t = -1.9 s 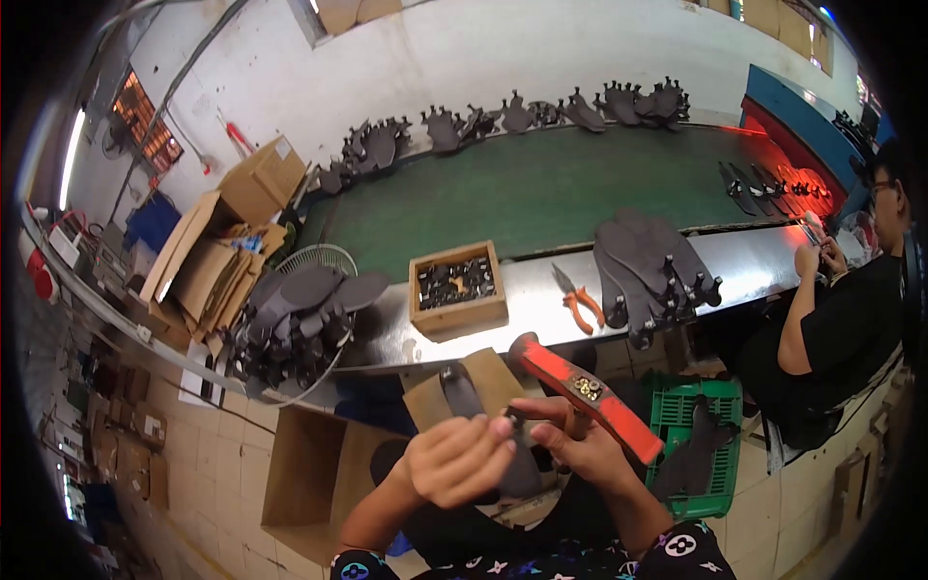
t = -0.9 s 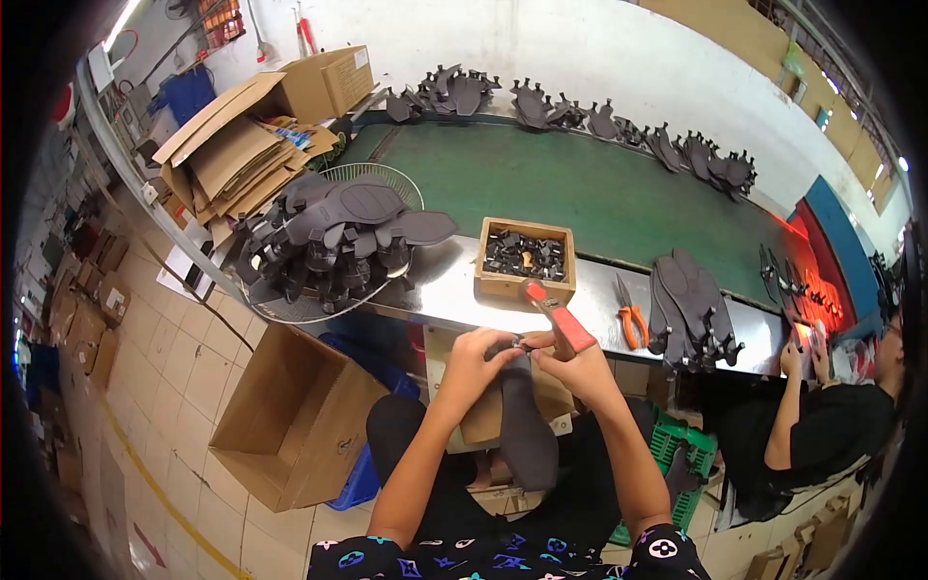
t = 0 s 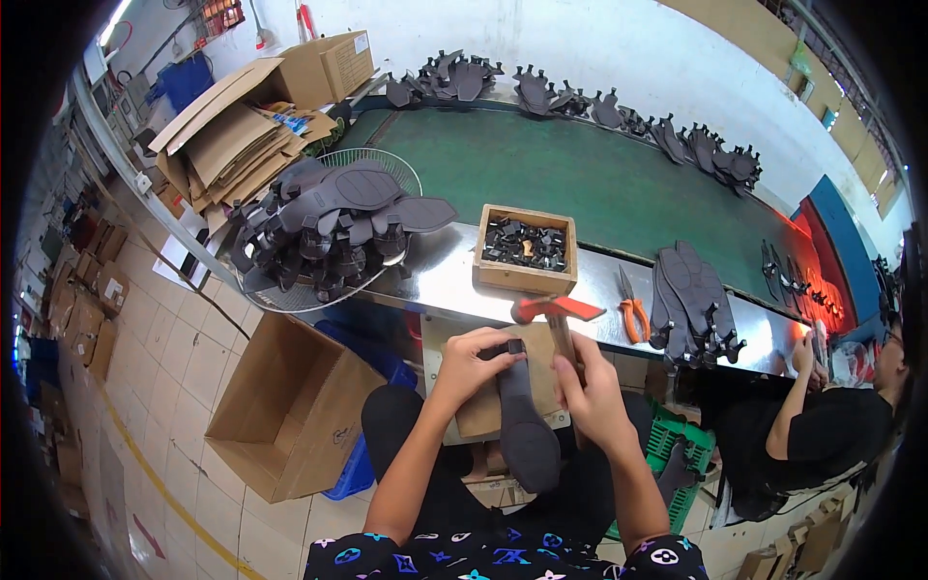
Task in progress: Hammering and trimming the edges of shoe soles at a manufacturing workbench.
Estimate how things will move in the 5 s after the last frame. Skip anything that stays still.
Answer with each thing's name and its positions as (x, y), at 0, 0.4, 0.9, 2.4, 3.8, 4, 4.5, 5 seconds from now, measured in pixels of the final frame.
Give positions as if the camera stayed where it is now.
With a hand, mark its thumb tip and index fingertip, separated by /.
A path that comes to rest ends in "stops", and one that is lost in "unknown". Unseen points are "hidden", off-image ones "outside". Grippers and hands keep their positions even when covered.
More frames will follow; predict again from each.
red-headed hammer with wooden handle: (558, 319) (565, 343) (688, 399) (534, 388) (534, 388) (511, 390) (666, 473) (626, 432)
dark heeled shoe sole: (523, 418) (521, 418) (525, 416) (510, 576) (351, 190) stops
dark heeled shoe sole: hidden hidden hidden hidden (450, 448) (450, 419) (498, 391) (498, 391)
small black heel tip: (515, 347) (513, 347) (513, 347) (591, 559) hidden hidden hidden hidden
left hand: (515, 358)/(515, 340) (516, 363)/(507, 325) (514, 376)/(475, 300) (576, 567)/outside (483, 396)/(454, 348) (446, 389)/(397, 331) (520, 254)/(518, 242) (549, 259)/(547, 253)
right hand: (554, 367)/(559, 341) (573, 393)/(579, 355) (581, 412)/(589, 366) (603, 564)/(588, 539) (547, 438)/(521, 385) (538, 420)/(548, 373) (640, 479)/(644, 468) (617, 430)/(620, 418)

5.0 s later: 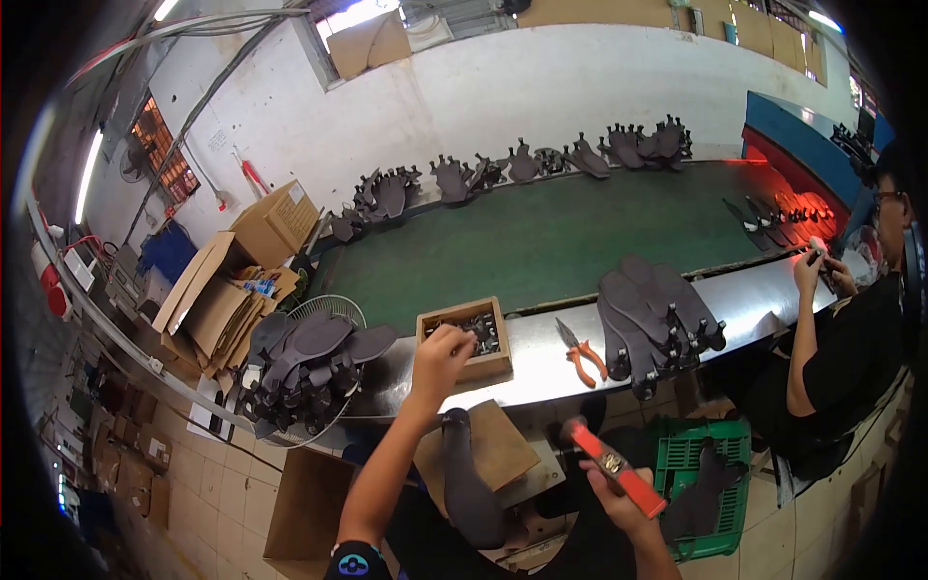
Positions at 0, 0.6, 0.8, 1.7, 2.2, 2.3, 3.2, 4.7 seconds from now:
red-headed hammer with wooden handle: (615, 468) (582, 448) (582, 451) (465, 420) (459, 440) (459, 433) (484, 429) (482, 475)
dark heeled shoe sole: (467, 481) (467, 481) (467, 481) (496, 492) (494, 496) (496, 495) (494, 486) outside
small black heel tip: hidden (481, 506) (481, 505) hidden hidden hidden (459, 433) outside
left hand: (473, 345)/(469, 341) (478, 519)/(466, 509) (478, 516)/(469, 508) (471, 443)/(463, 424) (464, 445)/(458, 427) (464, 444)/(459, 429) (477, 454)/(419, 400) outside
right hand: (587, 475)/(588, 462) (492, 518)/(487, 488) (484, 519)/(485, 490) (468, 437)/(463, 422) (481, 443)/(462, 431) (483, 442)/(465, 428) (501, 468)/(488, 435) outside

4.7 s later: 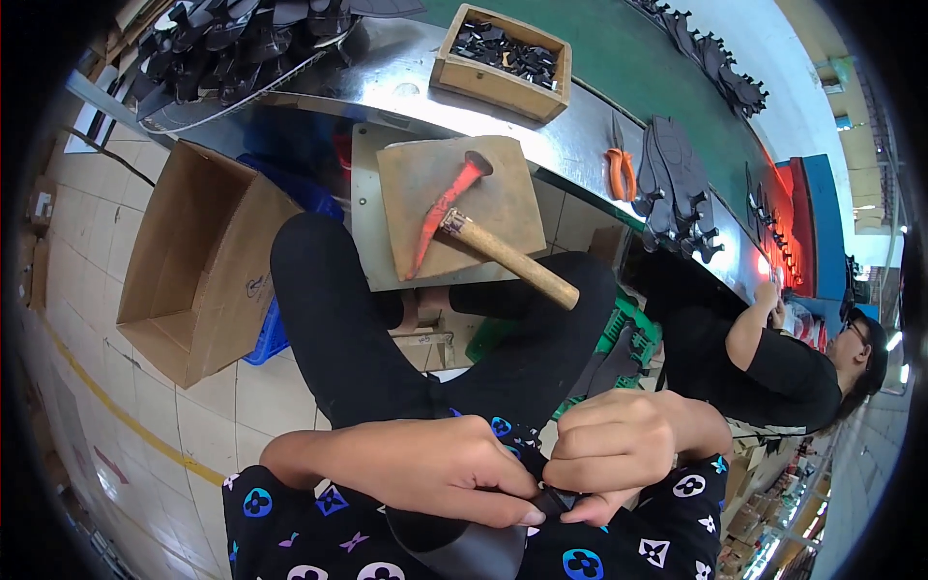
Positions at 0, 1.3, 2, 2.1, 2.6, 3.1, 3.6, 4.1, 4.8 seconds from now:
red-headed hammer with wooden handle: (476, 236) (476, 236) (531, 280) (567, 308) (646, 337) (678, 251) (608, 163) (474, 162) (552, 186)
dark heeled shoe sole: (457, 529) outside stops
dark heeled shoe sole: hidden (756, 135) (515, 265) (468, 247) (468, 244) (468, 244) (468, 244) (474, 280) (471, 276)
small black heel tip: hidden hidden hidden hidden hidden (603, 172) hidden hidden (468, 172)
left hand: (516, 527)/(516, 517) (516, 123)/(528, 21) (470, 183)/(429, 112) (453, 186)/(408, 115) (482, 46)/(479, 46) (566, 178)/(598, 178) (475, 160)/(467, 116) (461, 189)/(464, 162) (466, 187)/(467, 164)
right hand: (556, 513)/(553, 473) (742, 110)/(727, 120) (544, 300)/(558, 274) (569, 330)/(577, 319) (614, 326)/(614, 323) (634, 260)/(631, 221) (551, 189)/(545, 171) (489, 185)/(489, 165) (540, 248)/(569, 183)

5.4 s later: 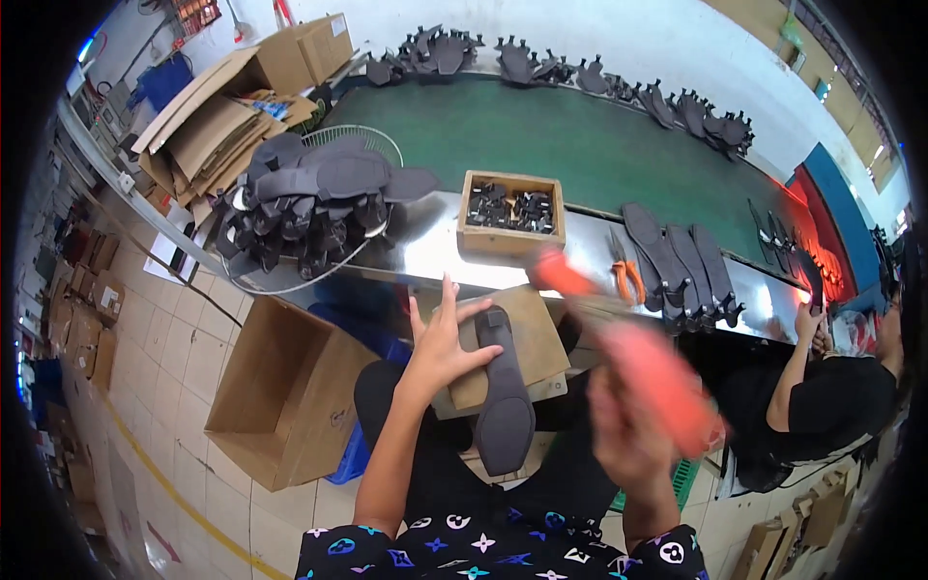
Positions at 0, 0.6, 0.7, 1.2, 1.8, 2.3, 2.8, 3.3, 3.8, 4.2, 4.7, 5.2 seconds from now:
red-headed hammer with wooden handle: (631, 362) (521, 335) (509, 358) (513, 368) (513, 368) (513, 368) (513, 368) (513, 368) (513, 368) (552, 399) (621, 441) (620, 414)
dark heeled shoe sole: (502, 394) (529, 498) (533, 518) (507, 555) (499, 563) (348, 226) (325, 160) (308, 181) (344, 172) stops
dark heeled shoe sole: hidden hidden hidden hidden hidden (692, 254) (712, 265) (677, 345) (450, 406) (458, 411) (468, 379) (468, 379)
small black heel tip: (494, 318) (546, 437) (557, 458) (579, 521) (569, 532) hidden hidden hidden hidden hidden hidden hidden
left hand: (499, 352)/(441, 271) (533, 455)/(547, 438) (549, 489)/(564, 476) (561, 532)/(572, 547) (545, 548)/(553, 546) (257, 244)/(252, 236) (242, 166)/(234, 173) (247, 145)/(232, 132) (472, 445)/(432, 362) (463, 326)/(445, 295) (513, 216)/(513, 208) (519, 196)/(514, 200)
right hand: (581, 396)/(607, 333) (549, 373)/(537, 335) (539, 387)/(518, 355) (589, 526)/(572, 506) (584, 542)/(572, 513) (689, 328)/(696, 319) (735, 257)/(730, 266) (699, 310)/(690, 320) (518, 411)/(493, 373) (579, 421)/(583, 409) (607, 447)/(605, 447) (601, 426)/(594, 425)

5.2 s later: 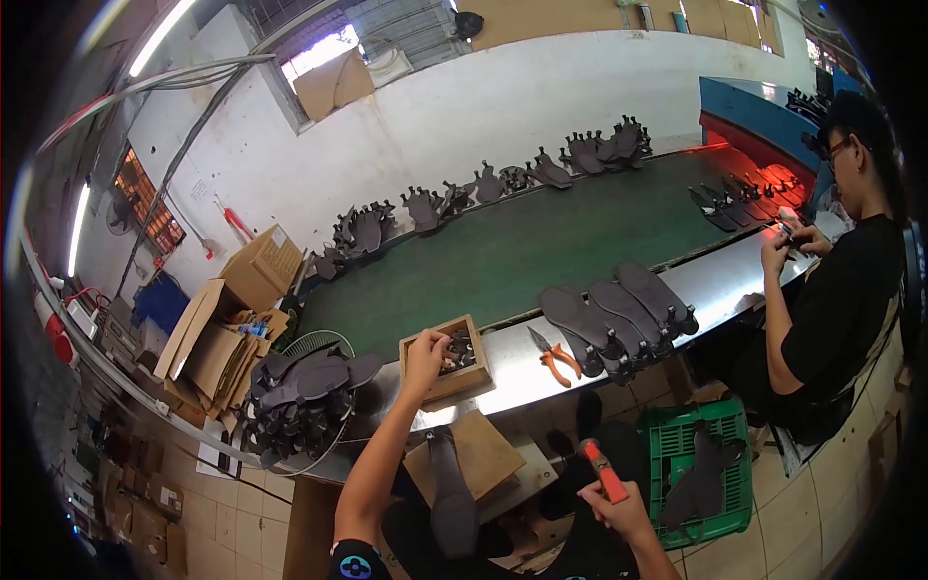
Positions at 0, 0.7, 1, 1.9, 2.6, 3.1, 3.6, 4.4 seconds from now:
red-headed hammer with wooden handle: (605, 474) (558, 461) (571, 453) (485, 413) (461, 447) (476, 447) (463, 452) (484, 458)
dark heeled shoe sole: (450, 496) (450, 496) (450, 496) (466, 495) (494, 505) (495, 503) (500, 503) (513, 579)
small black heel tip: hidden (486, 476) (494, 492) (458, 437) hidden hidden hidden (484, 524)
left hand: (448, 341)/(448, 345) (477, 479)/(475, 463) (480, 496)/(471, 456) (452, 441)/(441, 421) (462, 451)/(453, 440) (464, 453)/(462, 437) (480, 467)/(425, 421) (483, 543)/(500, 530)
right hand: (585, 493)/(583, 494) (492, 486)/(489, 467) (505, 492)/(499, 480) (467, 443)/(466, 437) (470, 452)/(457, 439) (472, 474)/(464, 441) (479, 480)/(465, 446) (487, 470)/(467, 448)

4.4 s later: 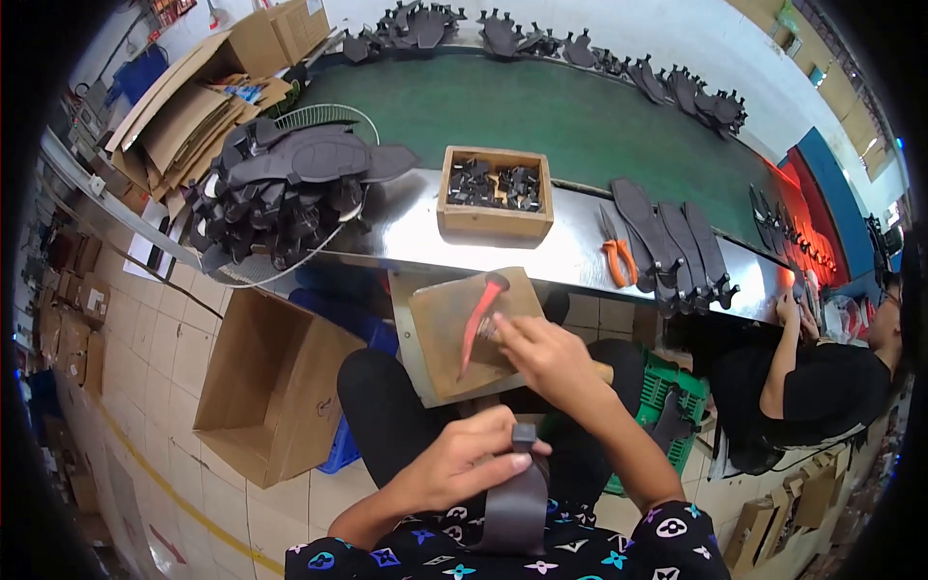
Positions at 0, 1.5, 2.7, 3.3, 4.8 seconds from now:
red-headed hammer with wooden handle: (502, 332) (498, 354) (587, 392) (669, 383) (682, 375)
dark heeled shoe sole: (516, 500) (268, 73) (309, 163) stops
dark heeled shoe sole: hidden (685, 242) (461, 352) stops
left hand: (523, 461)/(537, 444) (205, 112)/(193, 124) (459, 308)/(424, 272) (493, 200)/(490, 194) (569, 434)/(574, 395)
right hand: (513, 352)/(504, 316) (660, 316)/(660, 314) (598, 412)/(602, 396) (632, 396)/(627, 390) (575, 450)/(564, 415)

